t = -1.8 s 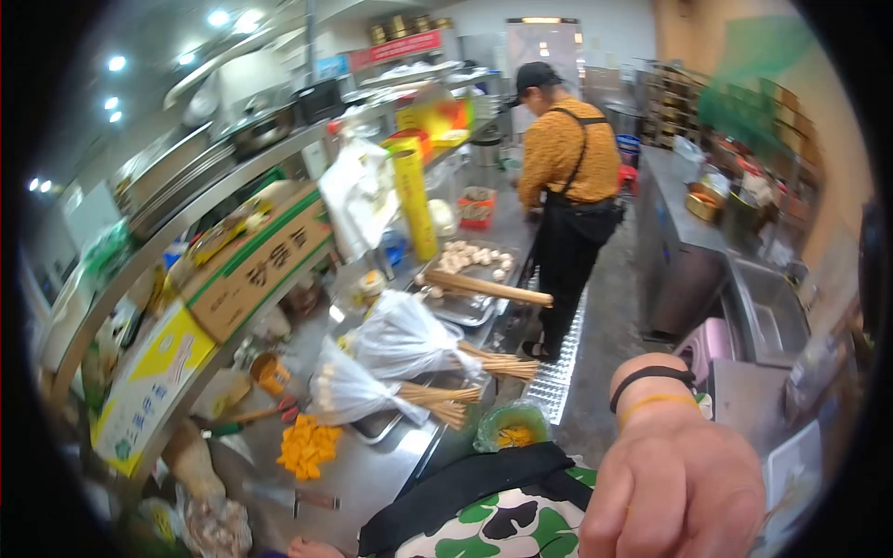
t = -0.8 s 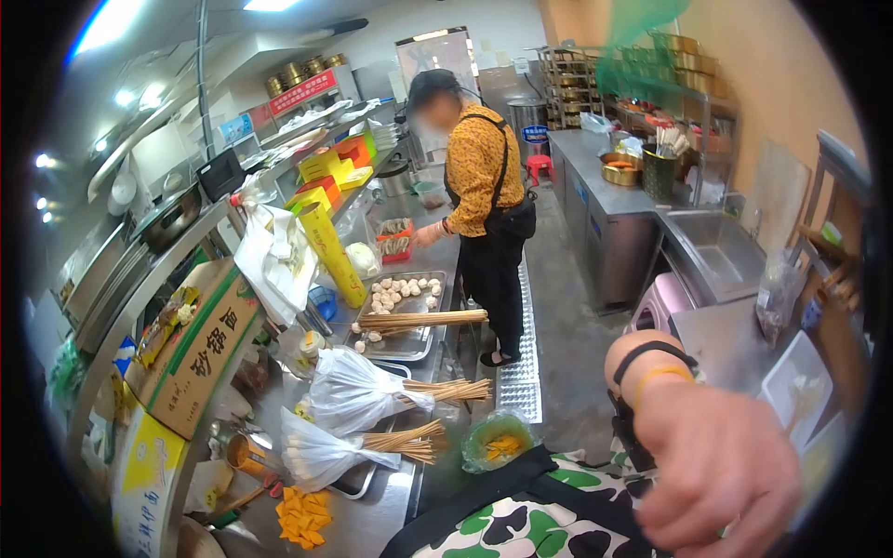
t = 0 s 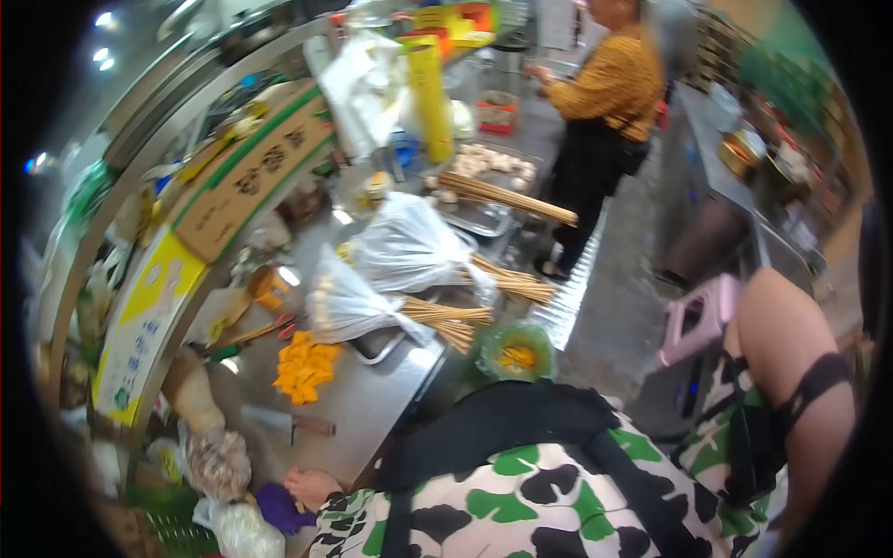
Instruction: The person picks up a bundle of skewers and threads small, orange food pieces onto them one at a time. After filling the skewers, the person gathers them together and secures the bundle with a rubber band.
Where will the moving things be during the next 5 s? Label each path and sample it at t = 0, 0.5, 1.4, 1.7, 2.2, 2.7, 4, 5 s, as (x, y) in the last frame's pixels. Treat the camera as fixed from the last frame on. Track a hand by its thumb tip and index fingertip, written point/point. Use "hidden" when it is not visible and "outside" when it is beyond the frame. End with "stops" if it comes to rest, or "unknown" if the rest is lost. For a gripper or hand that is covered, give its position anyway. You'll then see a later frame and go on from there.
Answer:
large bundle of skewers wrapped in a white bag: (430, 254) (430, 254) (430, 254) (430, 254) (416, 251) (412, 240) (384, 239) (384, 239)

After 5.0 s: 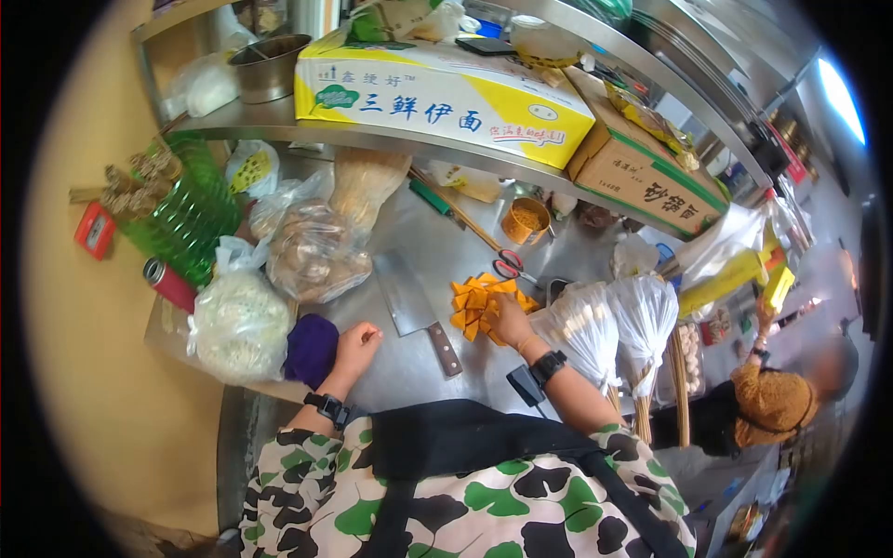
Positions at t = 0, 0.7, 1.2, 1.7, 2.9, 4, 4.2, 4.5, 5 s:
cleaver with a wooden handle: (416, 310) (416, 310) (412, 307) (368, 308) stops
bundle of bare bamboo skewers: (460, 216) (458, 211) (470, 262) (545, 360) (535, 384) (539, 374) (544, 378) (559, 378) (563, 382)
left hand: (380, 335)/(375, 335) (373, 331)/(369, 330) (438, 360)/(448, 343) (476, 332)/(471, 327) (521, 344)/(523, 348) (518, 350)/(517, 353) (506, 357)/(504, 364) (490, 377)/(497, 392) (491, 359)/(501, 348)
right hand: (486, 312)/(489, 299) (475, 234)/(476, 226) (493, 305)/(490, 308) (543, 404)/(539, 407) (531, 418)/(526, 417) (535, 398)/(530, 399) (537, 404)/(534, 404) (549, 401)/(549, 403) (552, 410)/(552, 411)

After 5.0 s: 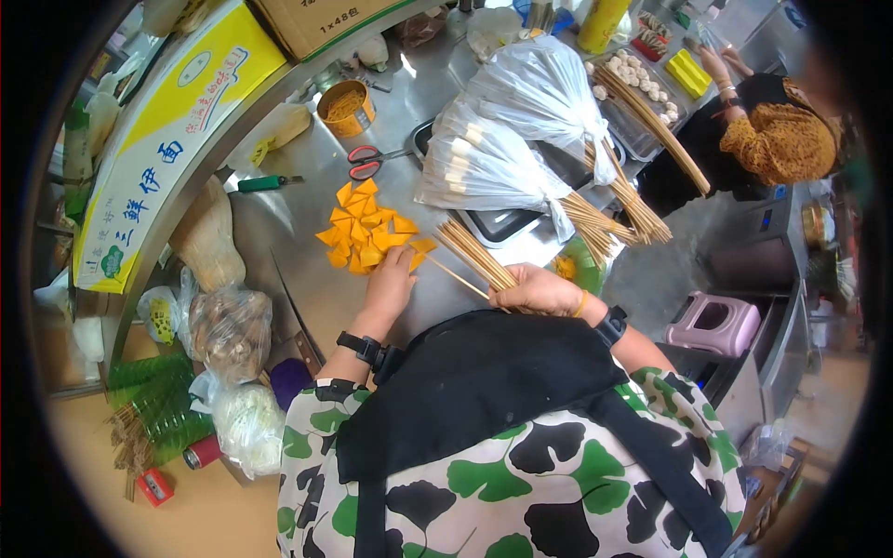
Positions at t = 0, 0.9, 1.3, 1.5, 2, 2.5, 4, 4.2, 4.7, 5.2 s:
orange pumpkin piece: (396, 258) (404, 269) (401, 250) (408, 250) (418, 254) (446, 280) (448, 279) (445, 279) stops
orange pumpkin piece: hidden hidden hidden hidden hidden hidden (402, 251) (380, 259) (404, 252) (415, 262)
left hand: (413, 275)/(411, 257) (414, 275)/(406, 267) (387, 249)/(396, 245) (393, 251)/(401, 242) (410, 265)/(410, 249) (439, 288)/(442, 273) (399, 259)/(399, 244) (379, 265)/(376, 252) (403, 265)/(398, 247) (419, 272)/(414, 256)

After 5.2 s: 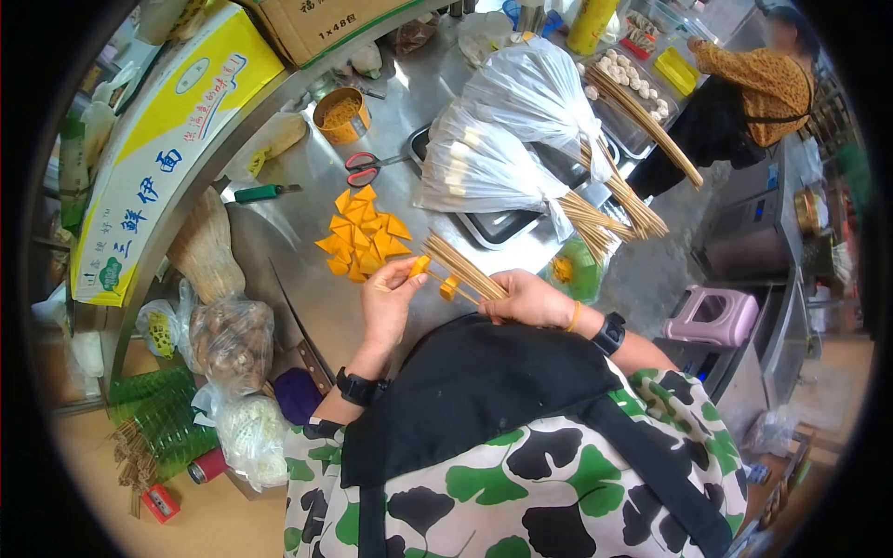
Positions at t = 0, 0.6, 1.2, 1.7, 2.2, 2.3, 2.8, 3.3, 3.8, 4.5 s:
bundle of bare bamboo skewers: (472, 272) (495, 257) (480, 263) (489, 258) (476, 257) (477, 256) (480, 270) (486, 260) (489, 266) (501, 267)
orange pumpkin piece: (449, 287) (470, 262) (458, 266) (465, 265) (456, 263) (457, 262) (468, 261) (456, 252) hidden hidden
orange pumpkin piece: (419, 265) (452, 262) (441, 267) (450, 262) (439, 263) (439, 262) (446, 267) (437, 251) hidden hidden
left hand: (423, 275)/(418, 260) (395, 233)/(402, 214) (402, 252)/(402, 238) (407, 238)/(411, 223) (407, 248)/(403, 226) (409, 247)/(405, 227) (412, 263)/(416, 240) (372, 274)/(366, 259) (420, 260)/(423, 246) (402, 294)/(406, 281)
right hand: (480, 307)/(483, 308) (497, 284)/(493, 286) (480, 304)/(482, 293) (492, 286)/(492, 286) (481, 296)/(483, 293) (482, 296)/(484, 293) (478, 300)/(480, 297) (484, 277)/(479, 275) (483, 296)/(485, 294) (495, 299)/(497, 298)

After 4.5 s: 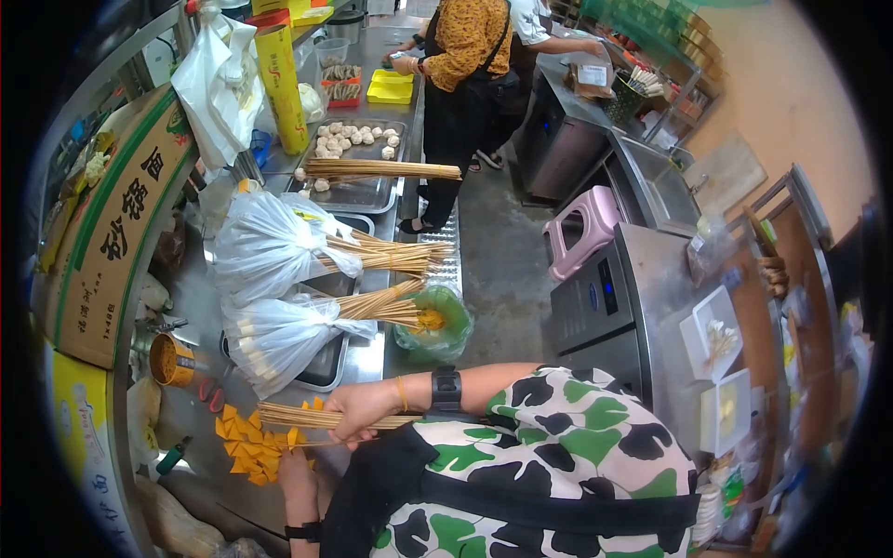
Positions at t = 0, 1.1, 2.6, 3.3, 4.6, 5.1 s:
bundle of bare bamboo skewers: (324, 418) (311, 429) (306, 418) (305, 422) (313, 435) (309, 433)
orange pumpkin piece: (294, 438) (263, 450) (287, 442) (283, 442) (292, 455) (291, 454)
orange pumpkin piece: hidden hidden hidden (251, 439) (263, 451) (272, 449)
left hand: (308, 466)/(301, 455) (271, 452)/(259, 441) (255, 427)/(243, 417) (258, 440)/(246, 428) (260, 457)/(265, 447) (274, 452)/(271, 442)
right hand: (338, 443)/(341, 439) (332, 450)/(331, 447) (325, 444)/(325, 439) (320, 443)/(323, 442) (333, 458)/(336, 454) (331, 456)/(333, 452)

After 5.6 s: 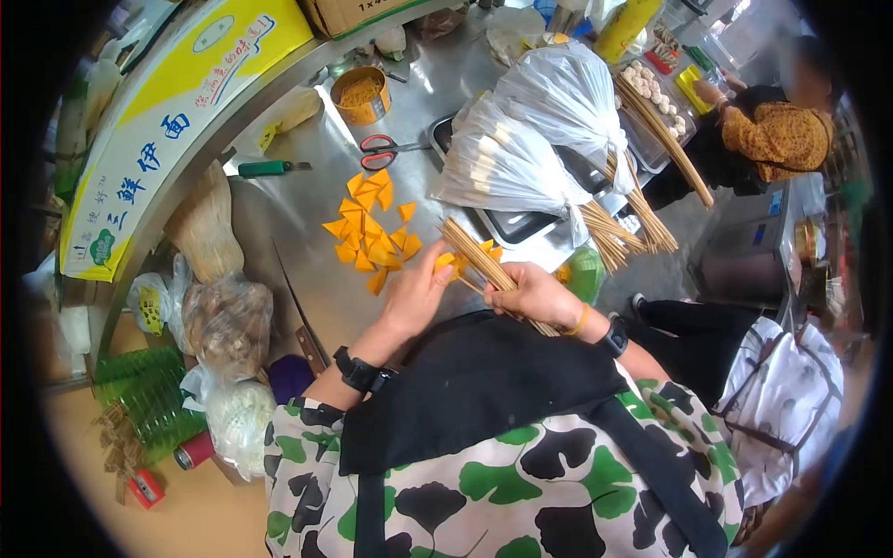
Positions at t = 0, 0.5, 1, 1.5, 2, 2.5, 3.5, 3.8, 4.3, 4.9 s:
bundle of bare bamboo skewers: (488, 268) (497, 261) (488, 277) (488, 278) (484, 278) (494, 267) (467, 286) (474, 280) (480, 271) (481, 271)
orange pumpkin piece: (444, 261) (440, 262) (435, 274) (434, 276) (435, 277) hidden hidden hidden hidden hidden
orange pumpkin piece: hidden hidden (377, 251) (400, 254) (418, 264) (454, 269) (433, 296) (436, 291) (446, 277) (448, 276)
orange pumpkin piece: hidden hidden hidden hidden hidden hidden (370, 270) (382, 266) (398, 252) (415, 259)
left hand: (445, 269)/(445, 258) (377, 262)/(380, 243) (363, 250)/(379, 235) (406, 262)/(403, 232) (416, 275)/(416, 237) (448, 283)/(450, 244) (364, 273)/(365, 270) (381, 274)/(380, 259) (406, 266)/(396, 246) (415, 274)/(410, 256)
right hand: (488, 300)/(487, 296) (499, 293)/(488, 288) (485, 315)/(491, 308) (486, 321)/(492, 319) (484, 320)/(492, 318) (487, 295)/(489, 291) (469, 322)/(475, 320) (473, 316)/(479, 314) (479, 310)/(481, 308) (481, 309)/(487, 309)

